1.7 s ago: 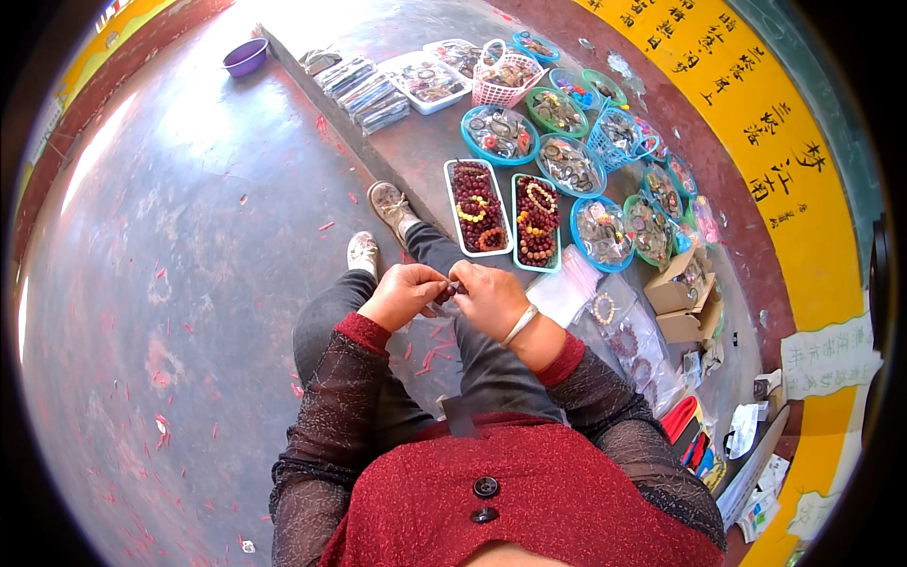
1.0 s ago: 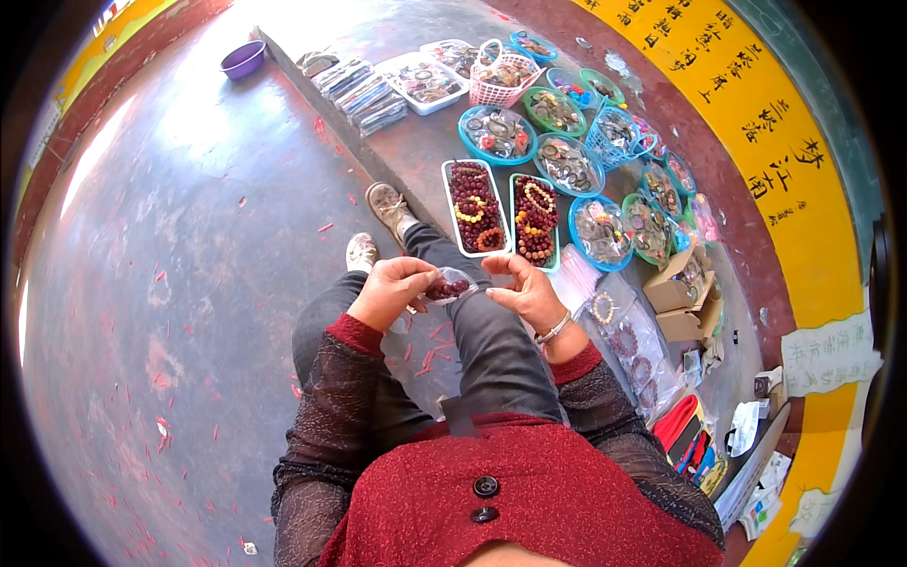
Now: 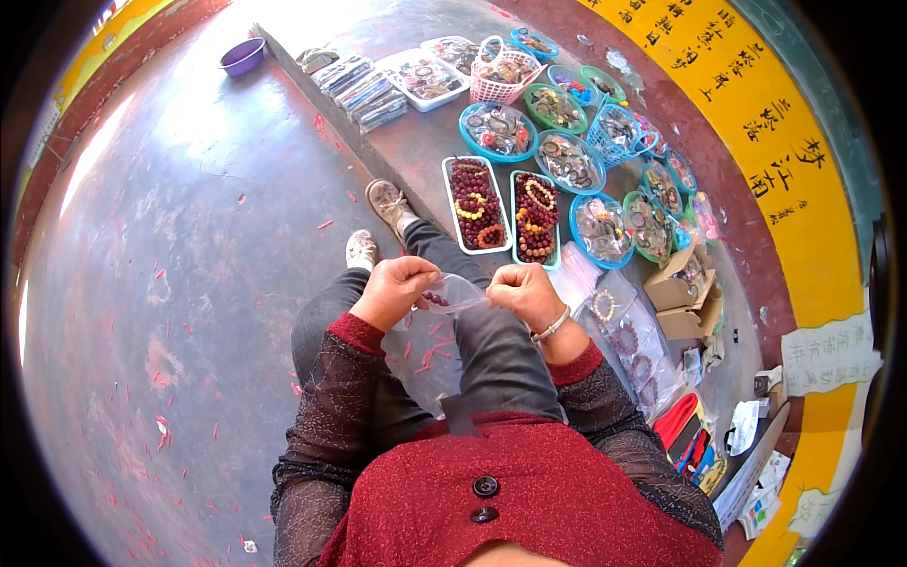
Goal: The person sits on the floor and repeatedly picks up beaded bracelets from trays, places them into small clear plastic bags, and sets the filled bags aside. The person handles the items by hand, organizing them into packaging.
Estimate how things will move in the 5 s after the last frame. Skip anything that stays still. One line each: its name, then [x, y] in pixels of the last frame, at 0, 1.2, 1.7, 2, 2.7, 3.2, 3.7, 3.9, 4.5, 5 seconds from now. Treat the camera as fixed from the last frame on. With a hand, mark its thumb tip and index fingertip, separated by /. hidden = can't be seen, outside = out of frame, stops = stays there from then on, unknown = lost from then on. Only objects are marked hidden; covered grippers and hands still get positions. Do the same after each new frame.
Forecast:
dark red bead bracelet: [437, 299] [473, 290] [461, 282] [465, 281] [523, 298] [617, 314] [602, 309] [602, 309] [610, 309] [610, 309]
clear zip bag: [451, 295] [482, 271] [459, 236] [465, 239] [525, 263] [627, 303] [611, 300] stops
left hand: [434, 274]/[439, 276] [462, 305]/[477, 271] [434, 257]/[454, 260] [435, 256]/[456, 265] [443, 269]/[455, 270] [443, 278]/[450, 282] [452, 284]/[455, 287] [452, 287]/[455, 289] [459, 291]/[458, 293] [460, 293]/[460, 294]
right hand: [490, 291]/[491, 299] [538, 233]/[511, 234] [499, 273]/[483, 265] [489, 284]/[480, 278] [531, 297]/[522, 287] [626, 319]/[623, 318] [612, 310]/[611, 312] [610, 314]/[609, 317] [551, 327]/[556, 321] [545, 322]/[542, 322]

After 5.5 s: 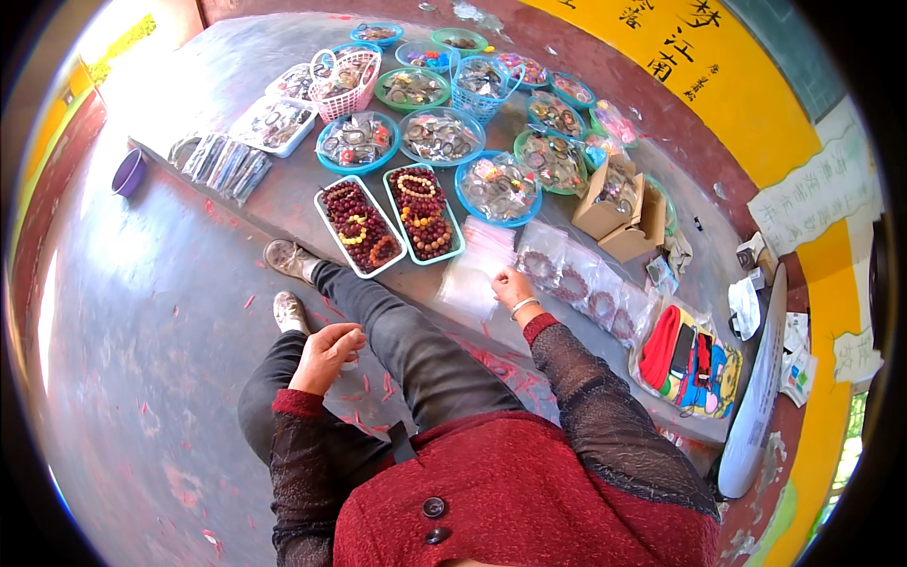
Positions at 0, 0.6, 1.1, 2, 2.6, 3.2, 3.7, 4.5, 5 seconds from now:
clear zip bag: [475, 281] [366, 323] [367, 325] [372, 343] [390, 361] [370, 328] [350, 316] [362, 337] [368, 330]
left hand: [354, 332]/[361, 330] [324, 308]/[358, 305] [340, 328]/[351, 318] [358, 344]/[367, 338] [374, 360]/[376, 356] [332, 337]/[325, 329] [357, 338]/[362, 338] [361, 338]/[363, 342] [365, 344]/[368, 346]
right hand: [494, 283]/[496, 282] [416, 374]/[411, 367] [416, 328]/[416, 292] [390, 332]/[386, 328] [393, 350]/[390, 352] [397, 323]/[396, 320] [368, 346]/[369, 344] [379, 330]/[379, 326] [383, 319]/[384, 320]

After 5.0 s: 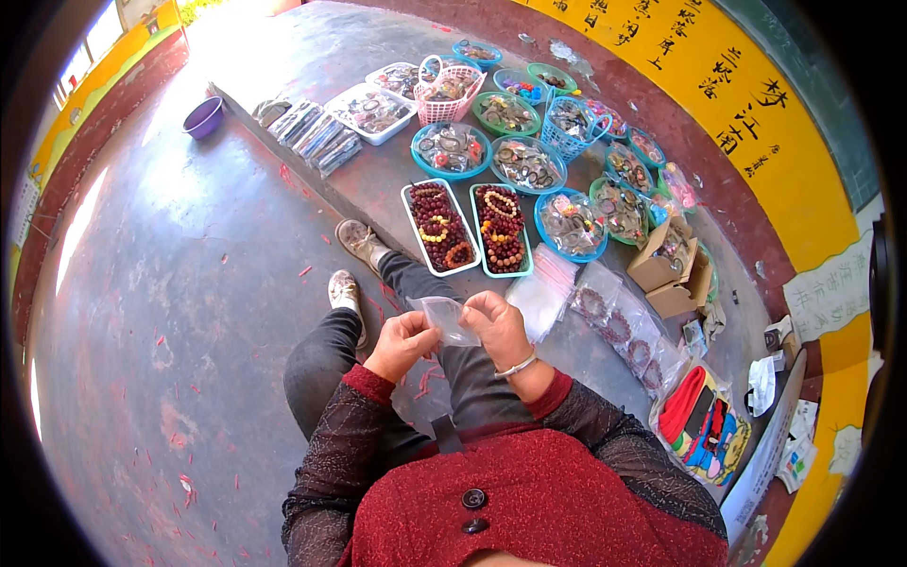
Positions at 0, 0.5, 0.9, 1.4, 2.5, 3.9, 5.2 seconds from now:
clear zip bag: [445, 319] [437, 312] [429, 310] [443, 312] [434, 311] [427, 295] [419, 290]
left hand: [438, 331]/[440, 334] [411, 321]/[418, 303] [419, 319]/[423, 309] [420, 323]/[429, 306] [422, 315]/[415, 291] [400, 315]/[399, 309] [400, 307]/[401, 301]
right hand: [463, 312]/[462, 313] [446, 342]/[446, 334] [461, 327]/[460, 317] [473, 316]/[464, 300] [451, 335]/[447, 325] outside [451, 262]/[447, 260]

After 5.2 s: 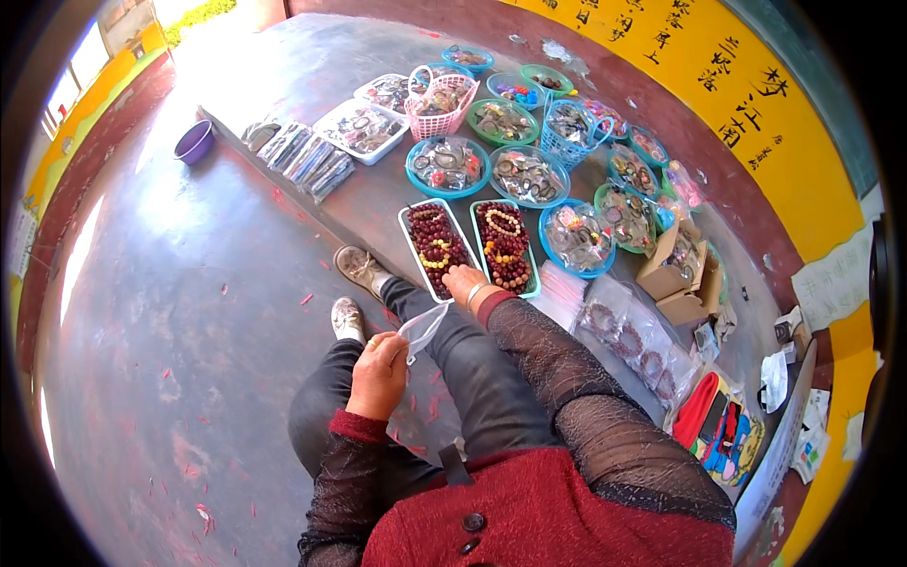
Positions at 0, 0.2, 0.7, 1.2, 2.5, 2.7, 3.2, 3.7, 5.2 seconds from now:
clear zip bag: [422, 330] [422, 330] [419, 338] [432, 362] [421, 383] [422, 375] [429, 372] [422, 351] [502, 361]
orange bead bracelet: [451, 282] [451, 282] [493, 276] [455, 358] [416, 373] [417, 375] [419, 383] [424, 397] [510, 382]
left hand: [403, 349]/[404, 343] [406, 350]/[406, 343] [407, 348]/[407, 344] [422, 363]/[423, 356] [422, 359]/[420, 352] [412, 357]/[411, 353] [401, 356]/[394, 349] [359, 320]/[371, 313] [402, 337]/[417, 332]
right hand: [454, 285]/[450, 283] [455, 284]/[453, 282] [498, 274]/[495, 270] [486, 329]/[477, 314] [438, 357]/[433, 347] [454, 339]/[445, 328] [455, 376]/[438, 332] [453, 375]/[435, 366] [508, 359]/[496, 355]

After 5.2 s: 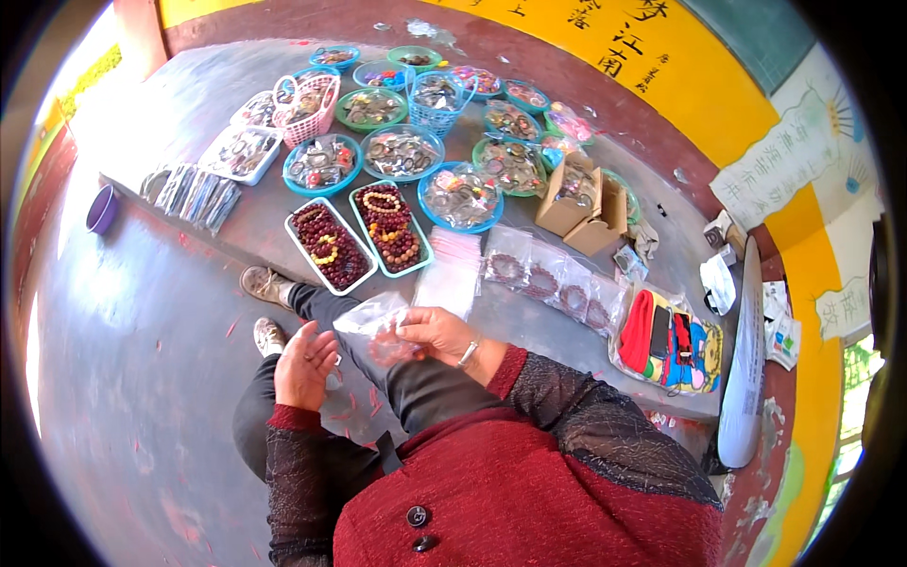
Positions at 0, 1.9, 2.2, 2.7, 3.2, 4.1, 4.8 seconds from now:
clear zip bag: [380, 327] [545, 265] stops
orange bead bracelet: [393, 346] [542, 279] stops
clear zip bag: hidden hidden hidden [445, 285] [449, 279] [454, 279] [361, 356]
left hand: [300, 334]/[316, 326] [318, 338]/[328, 347] [314, 336]/[324, 344] [324, 336]/[334, 341] [328, 335]/[338, 342] [331, 336]/[342, 344] [350, 341]/[358, 339]
right hand: [401, 327]/[390, 327] [543, 269]/[546, 272] [457, 310]/[460, 306] [444, 325]/[445, 314] [449, 308]/[452, 299] [455, 281]/[456, 277] [387, 401]/[378, 391]

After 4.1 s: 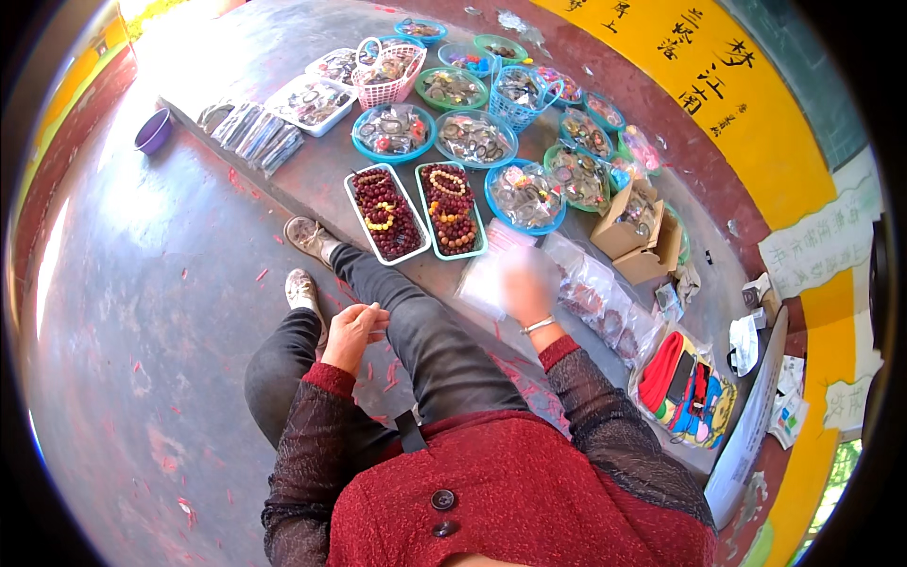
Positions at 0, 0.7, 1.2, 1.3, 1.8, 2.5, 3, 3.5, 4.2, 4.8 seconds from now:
clear zip bag: [507, 276] [402, 331] [422, 346] [418, 344] [416, 333] [388, 337] stops
left hand: [374, 303]/[382, 314] [391, 313]/[400, 313] [401, 349]/[412, 346] [398, 345]/[408, 343] [396, 338]/[405, 327] [390, 335]/[385, 318] [386, 337]/[388, 320] [392, 337]/[392, 326] [386, 324]/[380, 325] [382, 320]/[377, 318]
right hand: [507, 279]/[509, 275] [416, 382]/[410, 369] [443, 325]/[425, 322] [440, 327]/[427, 325] [441, 326]/[436, 322] [408, 347]/[422, 345] [403, 341]/[408, 338] [403, 337]/[408, 333] [403, 339]/[395, 323] [397, 352]/[394, 345]

